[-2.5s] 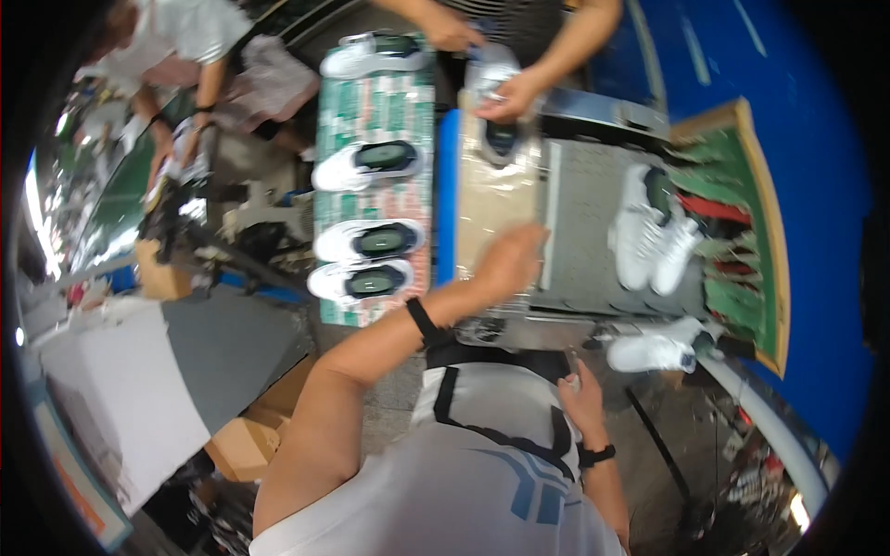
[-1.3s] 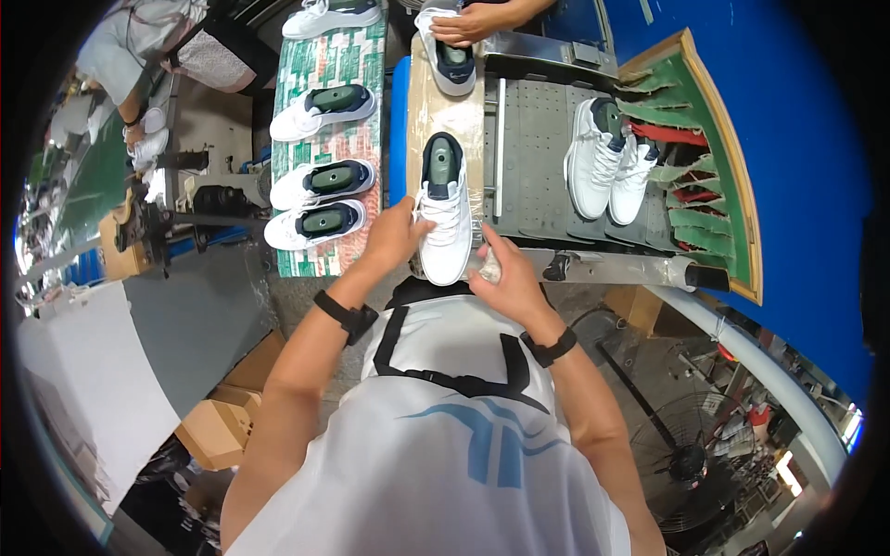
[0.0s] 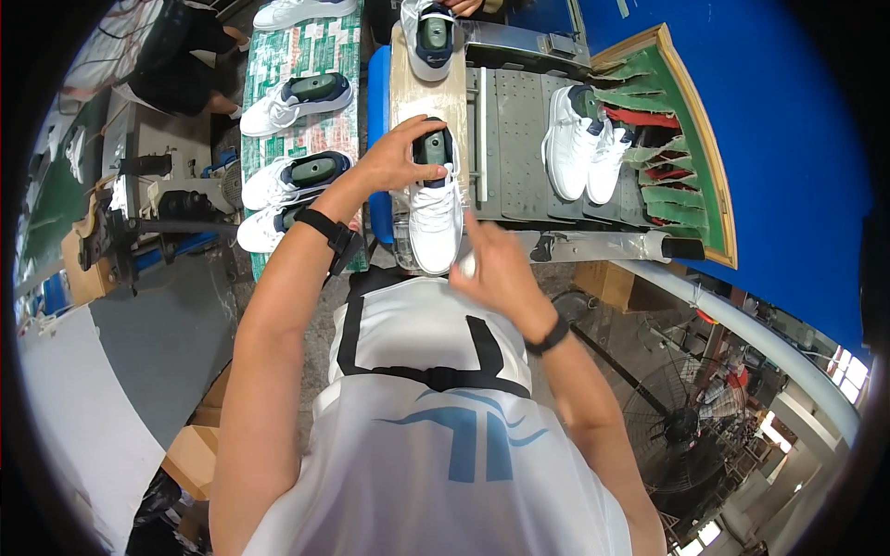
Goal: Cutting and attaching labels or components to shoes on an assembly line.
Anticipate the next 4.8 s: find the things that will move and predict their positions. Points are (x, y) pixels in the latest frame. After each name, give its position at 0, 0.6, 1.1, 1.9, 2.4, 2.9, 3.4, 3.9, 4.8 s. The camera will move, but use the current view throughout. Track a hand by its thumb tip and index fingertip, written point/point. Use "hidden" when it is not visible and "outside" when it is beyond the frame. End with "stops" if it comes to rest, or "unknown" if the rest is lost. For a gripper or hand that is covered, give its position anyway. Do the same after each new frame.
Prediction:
small whitish hand tool: (467, 261) (515, 293) (485, 304) (466, 283) (453, 269) (463, 255) (455, 254) (463, 253) (462, 298)
right hand: (457, 268)/(471, 215) (499, 301)/(510, 268) (476, 303)/(481, 254) (431, 267)/(442, 210) (441, 280)/(448, 226) (446, 264)/(458, 213) (447, 260)/(463, 207) (448, 258)/(465, 214) (446, 297)/(461, 243)

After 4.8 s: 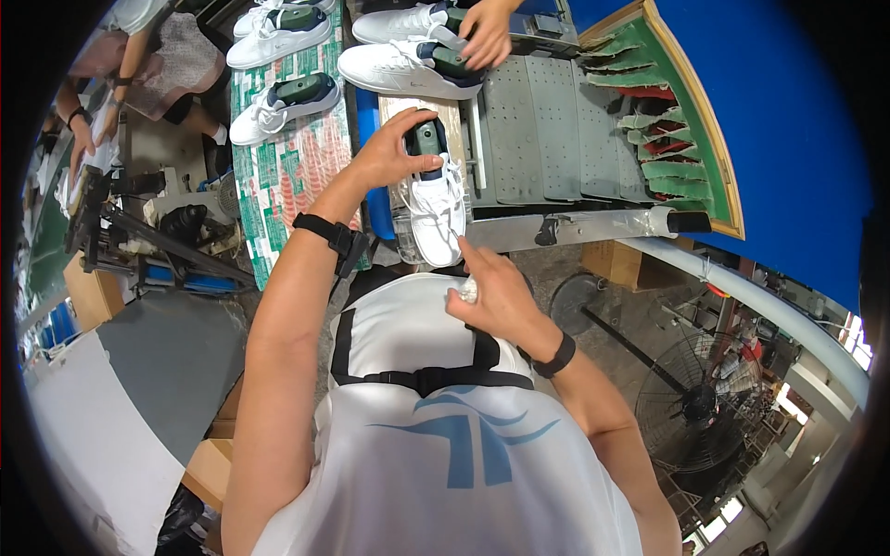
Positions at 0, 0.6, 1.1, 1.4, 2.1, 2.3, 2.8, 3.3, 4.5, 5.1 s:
white sneaker with green last: (434, 192) (435, 195) (425, 193) (406, 194) (286, 147) stops
white sneaker with green last: (409, 69) (409, 69) (409, 69) (409, 69) (409, 69) (412, 71) (424, 152) (446, 196) stops
small whitish hand tool: (467, 288) (479, 249) (488, 219) (447, 241) (475, 230) (483, 227) (501, 220) (491, 221) (487, 214) (500, 210)
left hand: (439, 165)/(434, 117) (438, 167)/(433, 118) (419, 170)/(401, 122) (400, 192)/(379, 170) (308, 146)/(305, 110) (393, 103)/(406, 51) (433, 160)/(398, 137) (405, 134)/(416, 128) (456, 176)/(431, 111) (455, 169)/(444, 108)
right hand: (451, 288)/(461, 232) (443, 270)/(454, 215) (465, 230)/(487, 196) (431, 252)/(433, 224) (471, 268)/(478, 246) (476, 270)/(483, 249) (486, 227)/(494, 198) (474, 230)/(484, 193) (467, 234)/(469, 188) (480, 225)/(487, 186)

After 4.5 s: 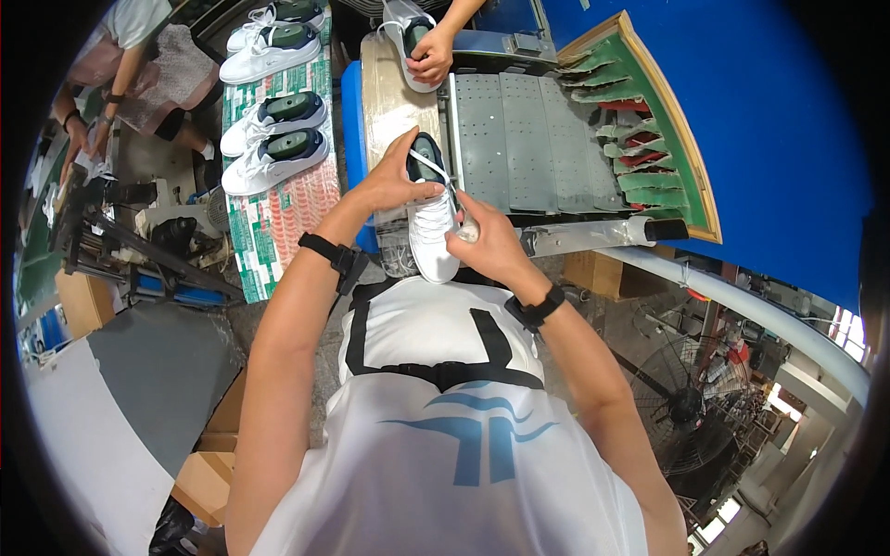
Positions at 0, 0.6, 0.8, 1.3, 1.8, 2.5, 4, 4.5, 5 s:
small whitish hand tool: (467, 228) (480, 224) (476, 241) (478, 272) (473, 236) (445, 258) (474, 251) (462, 278) (459, 259)
left hand: (438, 191)/(416, 129) (438, 185)/(428, 126) (446, 189)/(460, 148) (434, 182)/(430, 141) (438, 187)/(428, 129) (439, 185)/(430, 129) (438, 184)/(427, 129) (437, 185)/(426, 129) (428, 190)/(415, 133)
right hand: (448, 247)/(450, 203) (461, 238)/(468, 201) (459, 250)/(467, 208) (472, 280)/(478, 226) (456, 249)/(463, 208) (435, 268)/(442, 214) (456, 260)/(462, 221) (450, 284)/(457, 235) (453, 269)/(455, 233)

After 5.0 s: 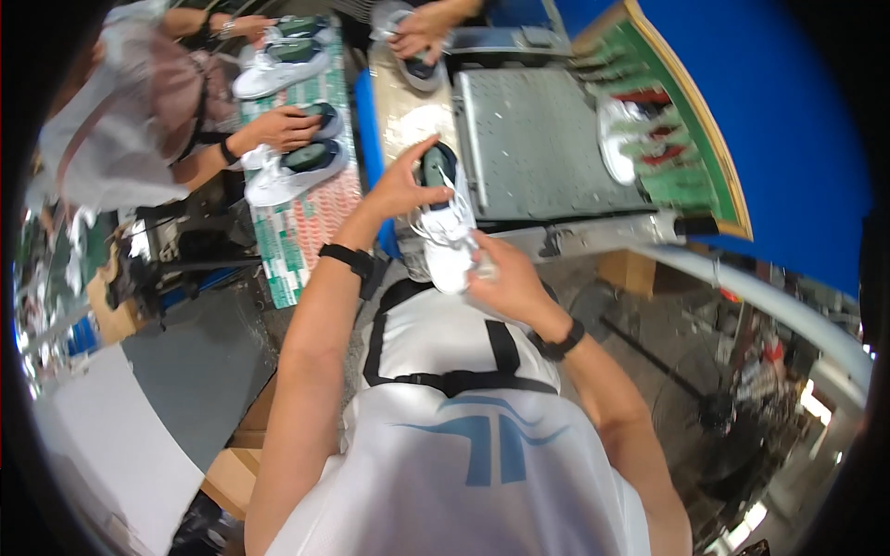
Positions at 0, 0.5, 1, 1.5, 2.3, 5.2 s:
white sneaker with green last: (445, 215) (407, 215) (320, 235) (317, 249) (310, 255) (310, 255)
white sneaker with green last: (617, 139) (617, 139) (617, 139) (617, 139) (607, 145) (444, 199)
small whitish hand tool: (483, 264) (529, 274) (517, 259) (532, 264) (576, 271) (483, 215)
left hand: (451, 195)/(437, 138) (402, 204)/(389, 184) (326, 247)/(325, 217) (323, 267)/(323, 237) (604, 176)/(585, 143) (463, 174)/(424, 123)
right hand: (477, 275)/(480, 238) (526, 254)/(522, 242) (508, 263)/(517, 244) (517, 272)/(530, 245) (575, 284)/(580, 271) (467, 227)/(473, 182)

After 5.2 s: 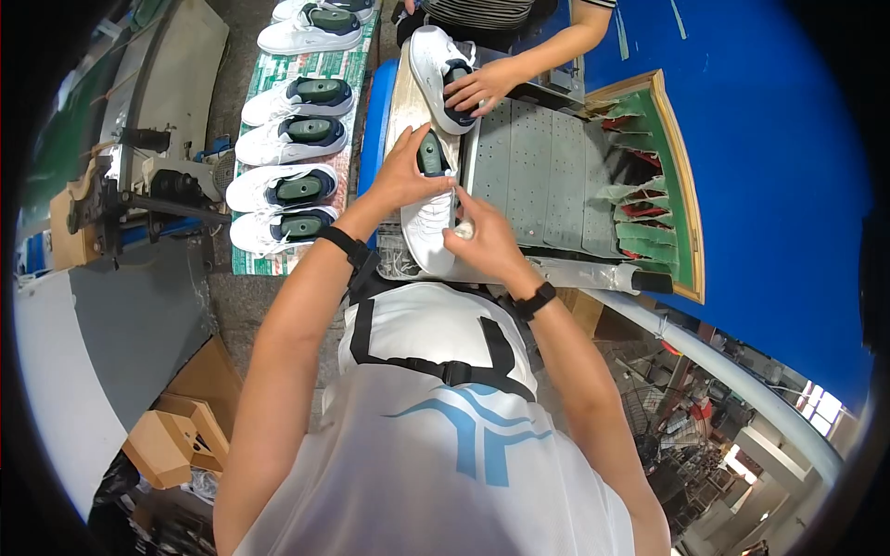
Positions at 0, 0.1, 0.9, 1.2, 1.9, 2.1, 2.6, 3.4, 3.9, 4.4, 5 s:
small whitish hand tool: (463, 228) (457, 230) (462, 246) (475, 264) (430, 261) (432, 259) (439, 255) (448, 250) (445, 278) (448, 275) (443, 271)
left hand: (451, 184)/(425, 126) (443, 182)/(427, 125) (431, 183)/(421, 127) (427, 188)/(414, 129) (440, 186)/(435, 128) stops
right hand: (447, 236)/(460, 194) (447, 236)/(458, 191) (447, 262)/(457, 214) (457, 275)/(466, 229) (424, 260)/(434, 207) (410, 249)/(421, 201) (418, 260)/(426, 210) (437, 256)/(451, 212) (436, 284)/(449, 233) (434, 278)/(445, 225) (437, 282)/(450, 233)

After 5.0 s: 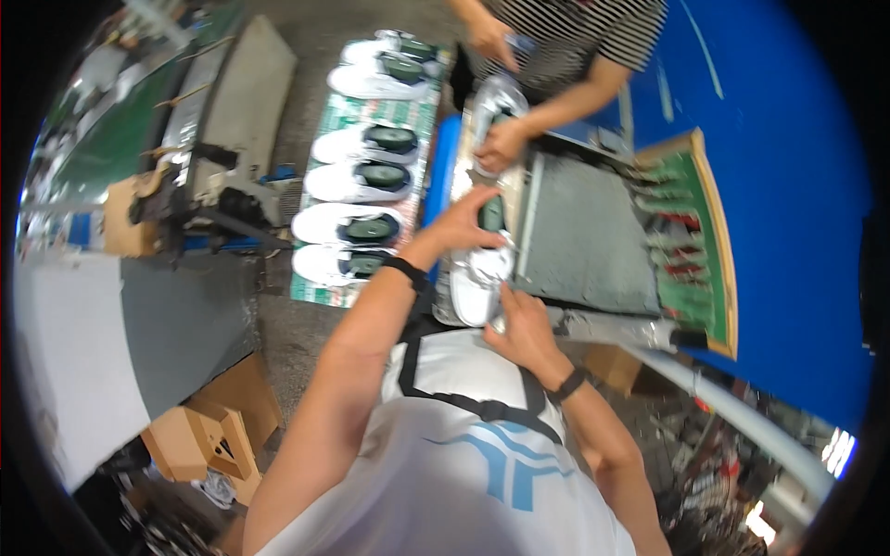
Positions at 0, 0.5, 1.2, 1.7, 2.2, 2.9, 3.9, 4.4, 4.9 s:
white sneaker with green last: (481, 257) (475, 256) (461, 243) (449, 246) (460, 223) (471, 198) stops
small whitish hand tool: (496, 321) (519, 294) (527, 295) hidden hidden hidden hidden hidden hidden
left hand: (498, 245)/(497, 191) (477, 235)/(460, 190) (464, 240)/(448, 227) (455, 234)/(450, 222) (473, 241)/(474, 202) (476, 216)/(484, 179) (487, 222)/(490, 184) (492, 216)/(492, 180) (498, 215)/(496, 181)
right hand: (490, 330)/(506, 286) (505, 296)/(523, 271) (519, 303)/(526, 284) (564, 380)/(565, 374) (539, 402)/(534, 403) (533, 395)/(530, 398) (568, 320)/(569, 324) (572, 371)/(575, 376) (564, 352)/(569, 358)

